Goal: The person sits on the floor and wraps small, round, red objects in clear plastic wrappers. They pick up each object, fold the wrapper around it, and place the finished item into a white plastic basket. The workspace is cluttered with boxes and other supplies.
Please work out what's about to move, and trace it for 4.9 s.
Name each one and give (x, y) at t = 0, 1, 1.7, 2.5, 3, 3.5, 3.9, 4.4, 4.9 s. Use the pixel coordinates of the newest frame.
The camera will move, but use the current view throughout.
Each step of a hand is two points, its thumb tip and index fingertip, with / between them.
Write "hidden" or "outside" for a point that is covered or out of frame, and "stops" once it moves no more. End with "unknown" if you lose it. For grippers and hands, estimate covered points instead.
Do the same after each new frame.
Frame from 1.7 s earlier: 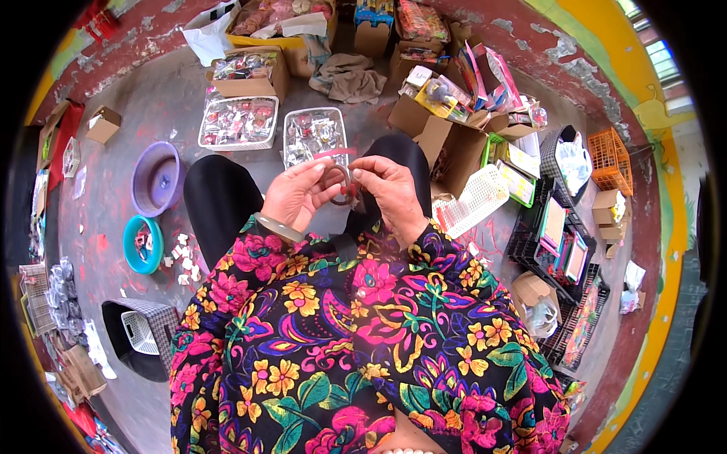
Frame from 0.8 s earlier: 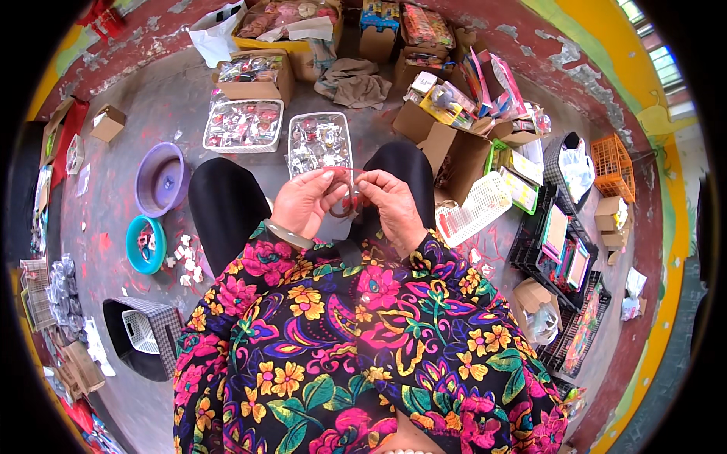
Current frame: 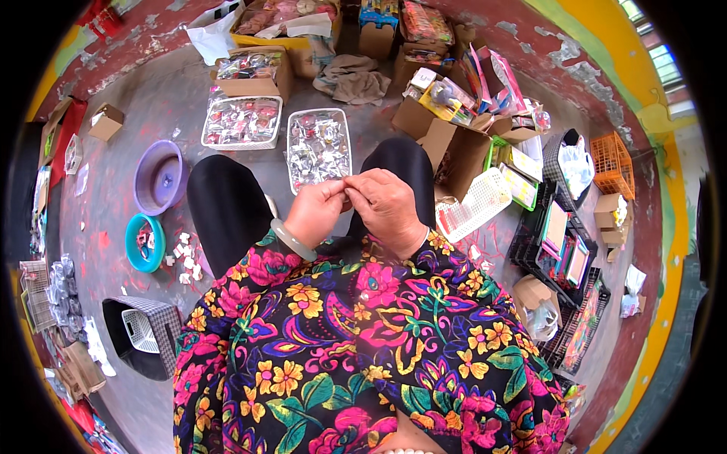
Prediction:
thin red peel-off strip: hidden hidden hidden hidden (366, 186) (470, 205) (490, 253) (473, 257) hidden
left hand: (346, 189)/(358, 188) (342, 198)/(350, 195) (341, 199)/(352, 195) (345, 197)/(352, 193) (335, 186)/(348, 187) (323, 182)/(337, 182) stops
right hand: (355, 190)/(351, 181) (356, 194)/(354, 188) (355, 198)/(354, 193) (357, 194)/(356, 189) (381, 185)/(378, 184) (480, 210)/(478, 207) (493, 252)/(491, 252) (469, 258)/(475, 253) (470, 261)/(479, 252)

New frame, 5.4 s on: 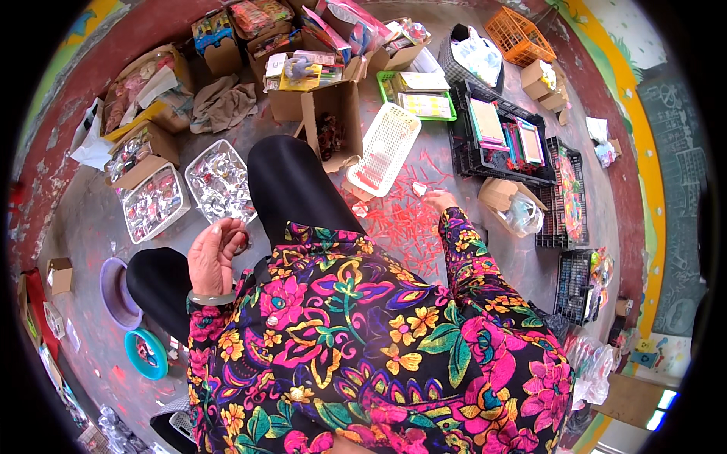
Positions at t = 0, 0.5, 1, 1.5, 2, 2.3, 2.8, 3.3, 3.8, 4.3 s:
clear plastic bag with dark red hair ties: (239, 242) (239, 242) (240, 243) (242, 242) (242, 242) (242, 242) (244, 241) (226, 246) (222, 237) (231, 241)
right hand: (427, 201)/(427, 198) (426, 211)/(433, 197) (430, 204)/(438, 197) (434, 213)/(442, 203) (438, 191)/(436, 184) (438, 183)/(440, 170) (434, 171)/(429, 172) (262, 196)/(253, 186) (228, 212)/(224, 210) (233, 212)/(229, 210)

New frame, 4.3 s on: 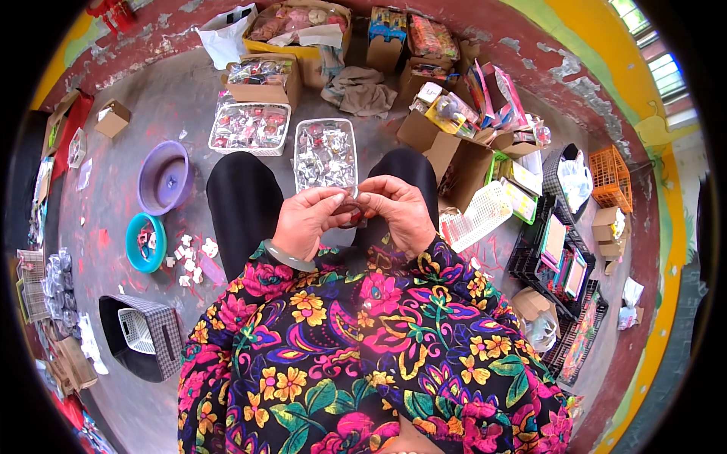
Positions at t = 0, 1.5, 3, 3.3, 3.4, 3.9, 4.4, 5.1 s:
clear plastic bag with dark red hair ties: (346, 215) (346, 213) (349, 229) (352, 227) (346, 224) (324, 173) (327, 180) hidden
left hand: (335, 196)/(344, 191) (335, 195)/(344, 192) (350, 227)/(354, 219) (334, 226)/(338, 223) (326, 222)/(331, 220) (284, 196)/(290, 191) (281, 196)/(288, 192) (282, 189)/(290, 190)
right hand: (367, 193)/(362, 189) (378, 192)/(369, 175) (367, 221)/(369, 218) (365, 221)/(366, 217) (359, 220)/(358, 211) (333, 172)/(335, 176) (334, 180)/(345, 178) (380, 222)/(391, 223)

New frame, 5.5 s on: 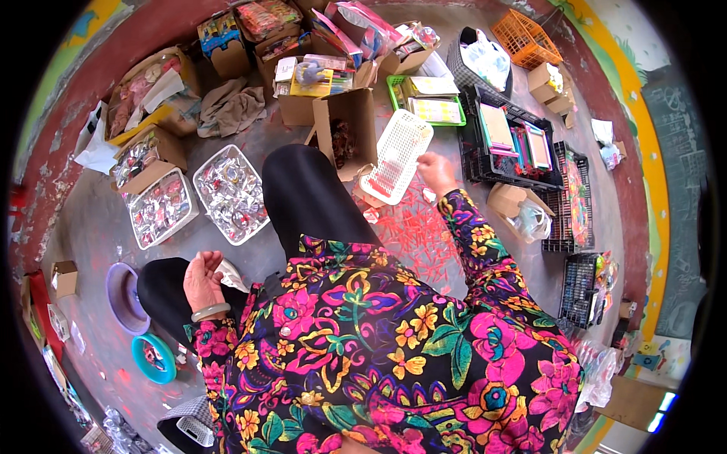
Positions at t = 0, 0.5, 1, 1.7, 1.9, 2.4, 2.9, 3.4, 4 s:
clear plastic bag with red strip: hidden hidden hidden (380, 182) (381, 175) (388, 164) (394, 162) (408, 149) (304, 168)
right hand: (419, 162)/(416, 159) (377, 181)/(375, 179) (380, 181)/(378, 179) (386, 176)/(384, 175) (391, 168)/(388, 168) (398, 160)/(399, 155) (399, 159)/(396, 156) (407, 138)/(406, 138) (309, 153)/(307, 161)

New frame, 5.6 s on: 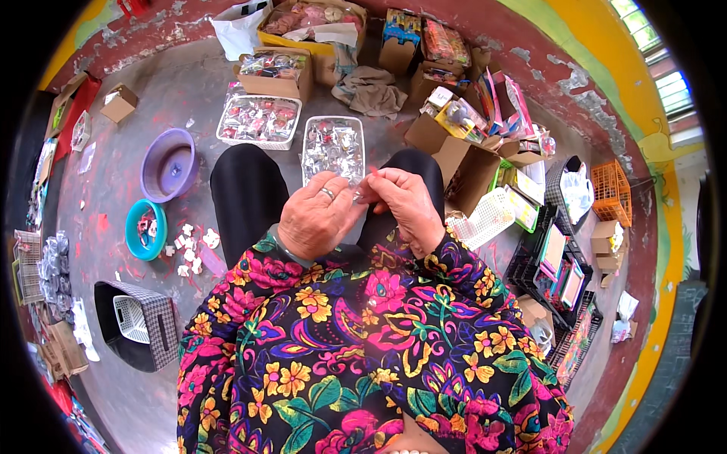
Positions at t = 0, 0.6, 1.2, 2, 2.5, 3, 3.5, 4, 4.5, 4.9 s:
clear plastic bag with red strip: (361, 195) (353, 207) (356, 208) (371, 188) (308, 204) (311, 206) (315, 205) (329, 197) (351, 214) (350, 220)
orange hair ties with charms: hidden hidden hidden hidden hidden hidden (459, 177) (469, 178) (378, 191) (364, 197)
left hand: (353, 205)/(350, 192) (361, 197)/(364, 183) (362, 191)/(362, 185) (348, 187)/(353, 181) (302, 186)/(307, 181) (306, 189)/(310, 185) (311, 190)/(315, 186) (319, 190)/(326, 187) (351, 203)/(354, 204) (349, 206)/(359, 208)
right hand: (373, 179)/(363, 188) (384, 192)/(382, 187) (384, 190)/(382, 182) (396, 198)/(397, 190) (496, 202)/(493, 198) (425, 183)/(425, 185) (463, 178)/(460, 178) (475, 179)/(468, 173) (383, 193)/(377, 189) (374, 199)/(365, 199)

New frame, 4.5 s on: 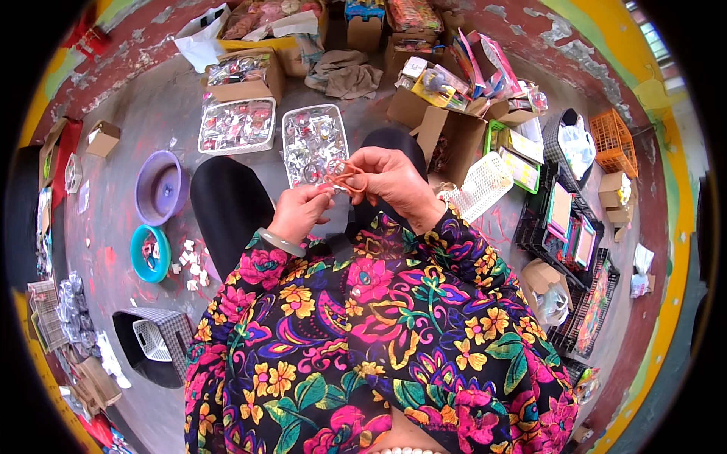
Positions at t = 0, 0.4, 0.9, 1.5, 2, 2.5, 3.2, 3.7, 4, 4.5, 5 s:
orange hair ties with charms: (346, 177) (337, 186) (334, 185) (330, 186) (331, 191) (334, 191) (346, 192) (350, 191) (352, 193) (349, 192) (344, 193)
left hand: (328, 193)/(333, 193) (326, 197)/(338, 196) (325, 188)/(335, 186) (319, 185)/(333, 188) (319, 183)/(334, 182) (321, 187)/(338, 182) (334, 198)/(333, 179) (335, 201)/(338, 194) (334, 203)/(338, 196) (333, 201)/(339, 195) (343, 210)/(350, 198)
right hand: (351, 179)/(345, 175) (345, 186)/(339, 187) (344, 186)/(340, 180) (343, 188)/(341, 184) (343, 195)/(335, 188) (342, 183)/(341, 178) (341, 186)/(340, 185) (340, 191)/(339, 191) (345, 188)/(339, 186) (344, 190)/(343, 187) (345, 198)/(345, 182)

